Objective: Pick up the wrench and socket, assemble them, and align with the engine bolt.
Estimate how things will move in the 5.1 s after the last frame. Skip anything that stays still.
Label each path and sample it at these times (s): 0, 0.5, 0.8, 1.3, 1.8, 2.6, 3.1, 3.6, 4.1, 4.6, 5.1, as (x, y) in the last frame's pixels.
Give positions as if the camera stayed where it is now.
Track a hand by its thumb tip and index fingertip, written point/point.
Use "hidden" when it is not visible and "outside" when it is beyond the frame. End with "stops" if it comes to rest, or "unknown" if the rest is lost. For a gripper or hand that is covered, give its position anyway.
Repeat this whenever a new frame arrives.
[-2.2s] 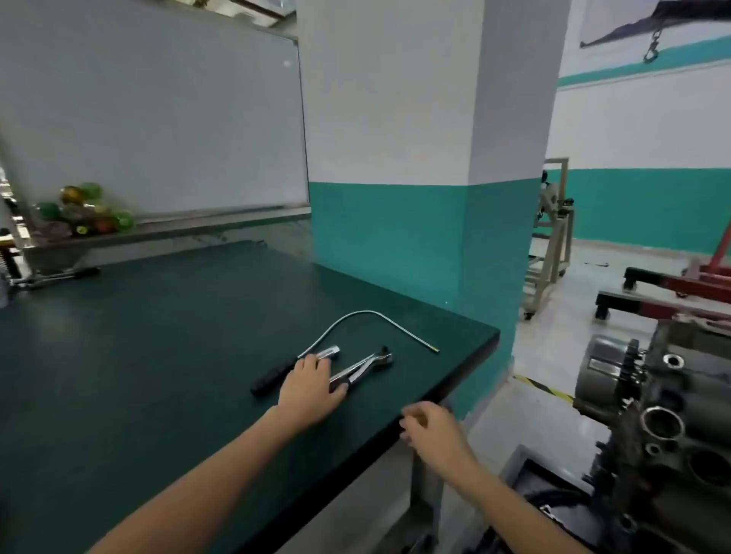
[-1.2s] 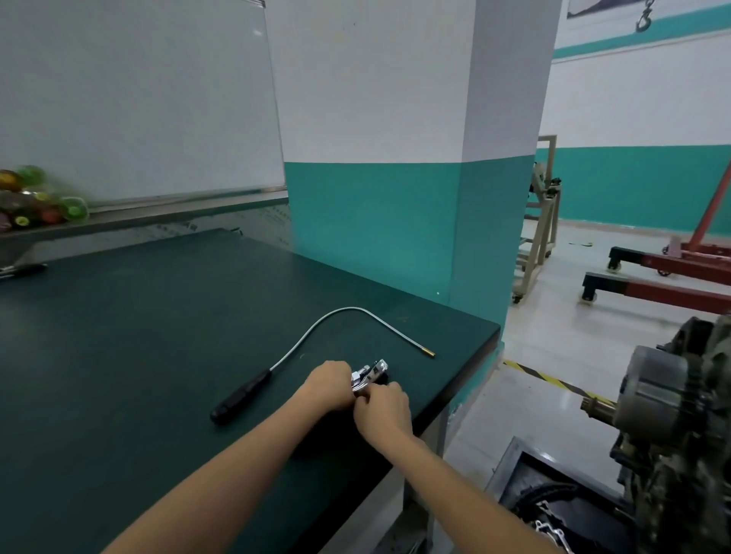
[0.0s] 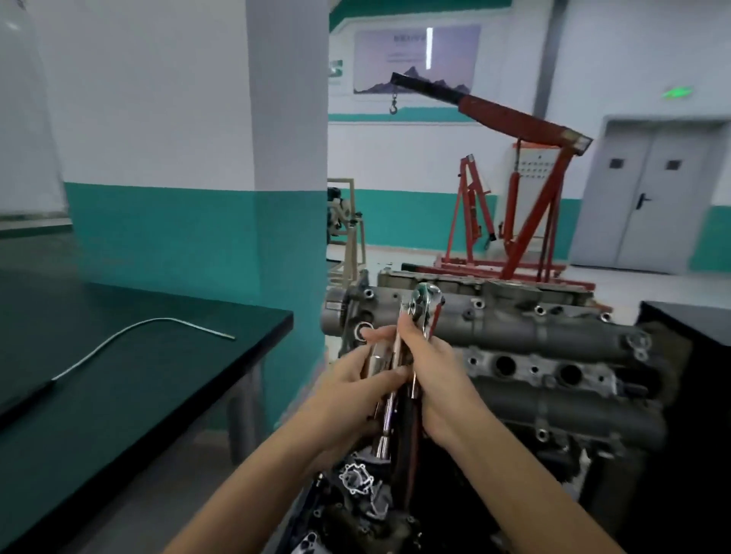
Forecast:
ratchet wrench with dark handle: (416, 394) (645, 439) (674, 434) (599, 481) (593, 538) (528, 488) (507, 487) (491, 515) (511, 521) (508, 512) (528, 472)
long chrome extension bar: (392, 388) (570, 404) (550, 382) (501, 414) (487, 405) (574, 411) (647, 383) (602, 378) (593, 403) (579, 406) (548, 350)
chrome deep socket: (376, 361) (548, 408) (538, 385) (494, 429) (484, 420) (499, 444) (478, 441) (476, 466) (490, 467) (494, 477) (463, 392)
left hand: (410, 368)/(420, 350) (565, 418)/(576, 406) (570, 394)/(570, 385) (529, 425)/(526, 418) (510, 384)/(518, 380) (530, 435)/(543, 444) (489, 382)/(500, 388) (491, 399)/(530, 423) (512, 410)/(531, 430) (508, 412)/(533, 438) (456, 352)/(472, 393)
right hand: (399, 311)/(371, 336) (601, 356)/(571, 365) (635, 371)/(618, 383) (570, 399)/(533, 431) (520, 428)/(508, 448) (529, 438)/(555, 472) (555, 378)/(582, 407) (518, 373)/(558, 404) (510, 376)/(520, 394) (502, 380)/(513, 412) (532, 331)/(532, 355)

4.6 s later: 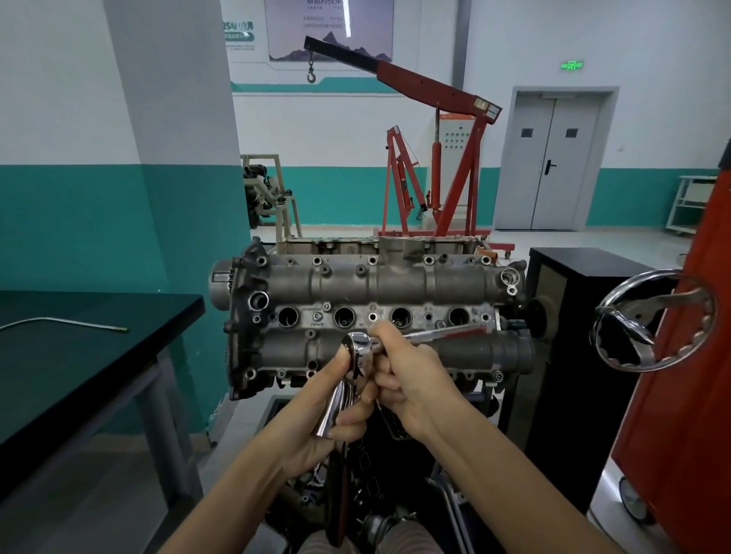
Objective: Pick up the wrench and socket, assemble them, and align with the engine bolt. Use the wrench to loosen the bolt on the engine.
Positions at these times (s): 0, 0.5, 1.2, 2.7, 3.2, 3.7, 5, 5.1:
ratchet wrench with dark handle: (344, 440) (381, 402) (450, 418) (328, 457) (294, 417) (334, 266) (334, 319) (341, 275)
long chrome extension bar: (432, 336) (406, 289) (358, 342) hidden hidden hidden hidden hidden
chrome deep socket: (332, 410) (319, 339) (290, 317) hidden hidden hidden hidden hidden
left hand: (351, 348)/(383, 370) (311, 301)/(338, 340) (298, 277)/(306, 342) (304, 334)/(316, 306) unknown
right hand: (365, 323)/(371, 351) (390, 273)/(386, 294) (355, 339)/(371, 370) (298, 336)/(284, 338) (223, 323)/(212, 355) (215, 315)/(286, 296) (221, 295)/(278, 318) (217, 293)/(283, 302)

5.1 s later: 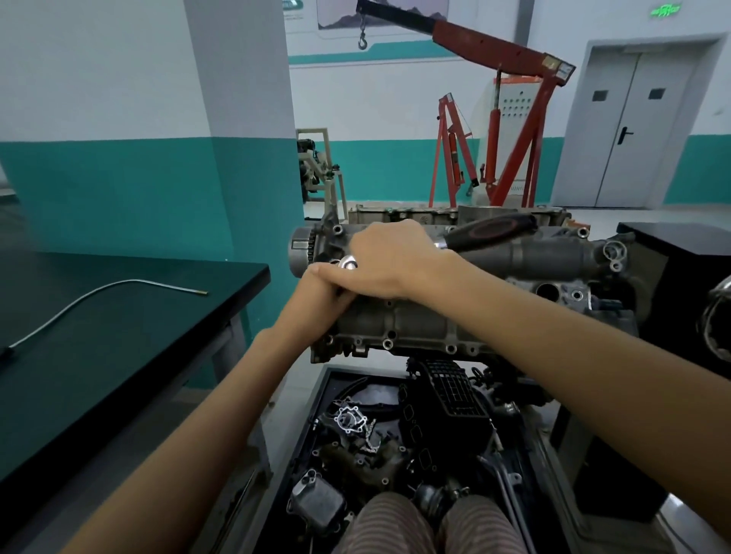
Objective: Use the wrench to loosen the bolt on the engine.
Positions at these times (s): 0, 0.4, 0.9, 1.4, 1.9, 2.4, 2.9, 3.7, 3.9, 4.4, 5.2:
ratchet wrench with dark handle: (434, 243) (365, 353) (347, 357) (409, 317) (425, 301) (379, 357) (428, 296) (443, 285) (443, 283) (411, 331) (431, 299)
left hand: (360, 278)/(355, 281) (347, 283)/(349, 288) (342, 267)/(347, 271) (347, 298)/(345, 312) (352, 291)/(346, 305) (339, 295)/(337, 307) (358, 278)/(343, 284) (357, 283)/(355, 291) (361, 278)/(355, 292) (357, 282)/(354, 285) (351, 295)/(339, 302)
right hand: (310, 257)/(372, 270) (334, 253)/(335, 309) (336, 256)/(324, 293) (331, 254)/(360, 300) (335, 257)/(365, 299) (334, 263)/(344, 307) (336, 260)/(372, 294) (326, 257)/(380, 287) (327, 253)/(381, 284) (327, 246)/(355, 302) (330, 257)/(369, 289)

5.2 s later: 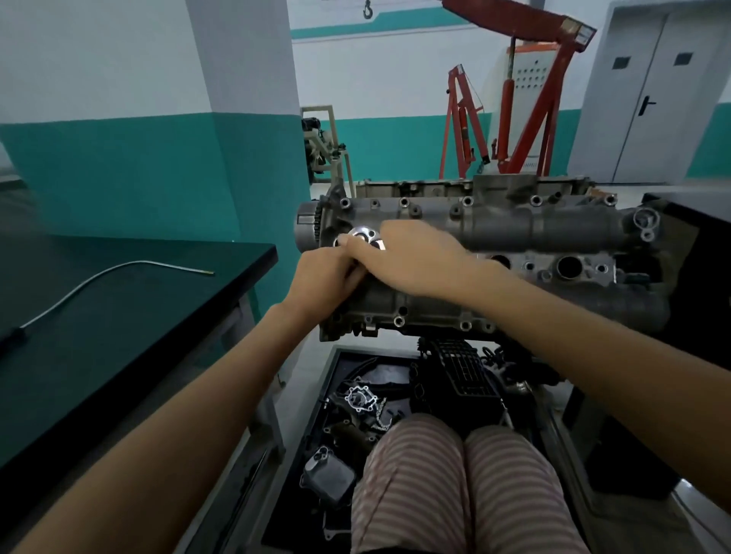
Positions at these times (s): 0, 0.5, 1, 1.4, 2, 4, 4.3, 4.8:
ratchet wrench with dark handle: (445, 272) (452, 269) (455, 229) (453, 204) (456, 221) (431, 280) (395, 323) (392, 327)
left hand: (360, 272)/(347, 279) (357, 265)/(345, 283) (364, 261)/(348, 277) (372, 251)/(357, 261) (368, 254)/(353, 262) (354, 261)/(351, 272) (346, 265)/(345, 284) (352, 264)/(345, 283)
right hand: (337, 229)/(379, 263) (334, 250)/(388, 265) (378, 242)/(396, 242) (398, 230)/(399, 223) (399, 239)/(391, 221) (319, 235)/(368, 270) (333, 214)/(346, 269) (337, 229)/(345, 269)

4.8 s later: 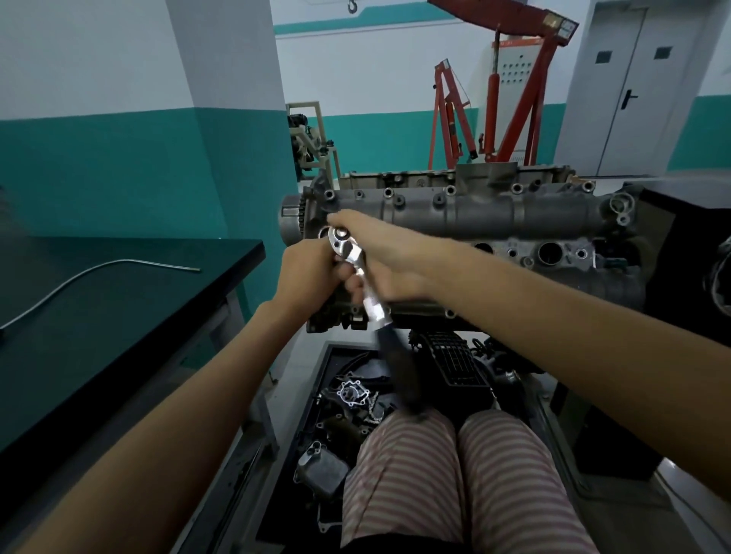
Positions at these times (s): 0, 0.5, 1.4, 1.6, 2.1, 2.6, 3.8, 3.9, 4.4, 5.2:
ratchet wrench with dark handle: (377, 314) (410, 292) (436, 222) (379, 313) (367, 319) (404, 291) (433, 254) (439, 209) (431, 192) (436, 218)
left hand: (337, 254)/(330, 273) (343, 254)/(332, 264) (350, 256)/(333, 264) (336, 266)/(336, 270) (331, 261)/(330, 272) (345, 259)/(333, 272) (351, 249)/(334, 265) (355, 247)/(337, 262) (355, 242)/(339, 258) (348, 247)/(332, 261)
right hand: (320, 218)/(328, 258) (316, 237)/(346, 253) (338, 235)/(359, 209) (308, 268)/(328, 271) (310, 282)/(328, 271) (327, 271)/(352, 259) (367, 260)/(384, 257) (392, 229)/(385, 212) (382, 217)/(374, 202) (364, 248)/(364, 216)

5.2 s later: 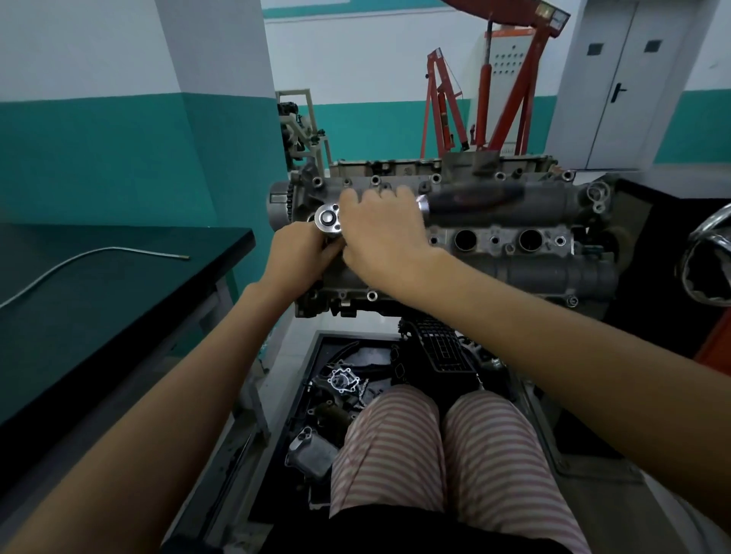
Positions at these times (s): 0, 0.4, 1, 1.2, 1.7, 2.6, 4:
ratchet wrench with dark handle: (420, 204) (422, 190) (425, 212) (421, 201) (420, 182) (404, 264) (428, 223)
left hand: (336, 233)/(320, 247) (349, 227)/(330, 232) (345, 231)/(329, 235) (336, 236)/(320, 251) (345, 233)/(327, 241) (329, 246)/(322, 249) (333, 236)/(325, 247)
right hand: (350, 234)/(350, 202) (360, 204)/(361, 199) (364, 215)/(369, 218) (343, 230)/(344, 201) (350, 209)/(366, 202) (318, 254)/(342, 214) (348, 238)/(359, 227)

